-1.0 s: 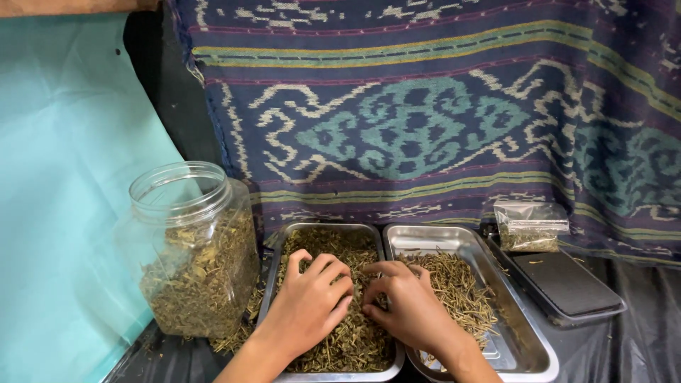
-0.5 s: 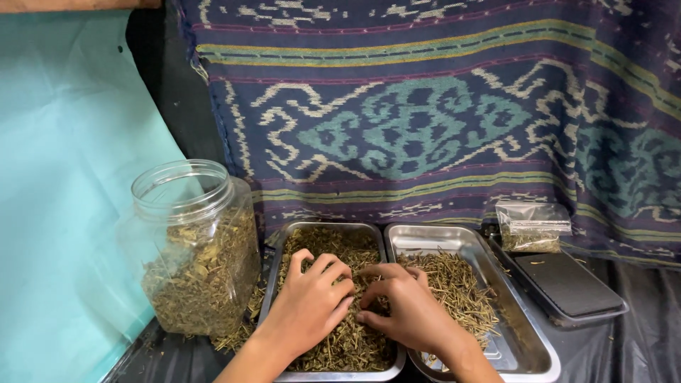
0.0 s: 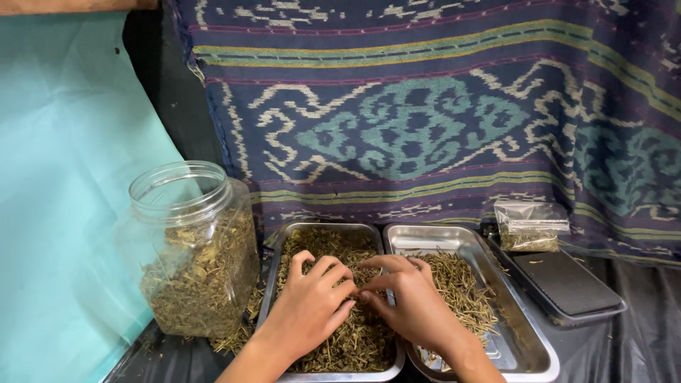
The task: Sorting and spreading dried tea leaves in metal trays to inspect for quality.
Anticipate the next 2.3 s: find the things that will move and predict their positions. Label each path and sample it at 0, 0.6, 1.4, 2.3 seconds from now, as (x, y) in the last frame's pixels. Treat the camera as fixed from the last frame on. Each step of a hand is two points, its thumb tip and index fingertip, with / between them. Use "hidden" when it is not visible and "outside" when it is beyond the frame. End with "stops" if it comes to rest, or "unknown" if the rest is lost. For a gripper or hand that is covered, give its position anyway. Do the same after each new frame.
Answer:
small dried tea stem: hidden hidden (358, 289) (397, 263)
left hand: (354, 304)/(350, 293) (356, 314)/(352, 305) (354, 294)/(353, 289) (342, 288)/(345, 281)
right hand: (363, 297)/(359, 296) (398, 263)/(404, 248) (362, 308)/(355, 288) (391, 271)/(393, 265)

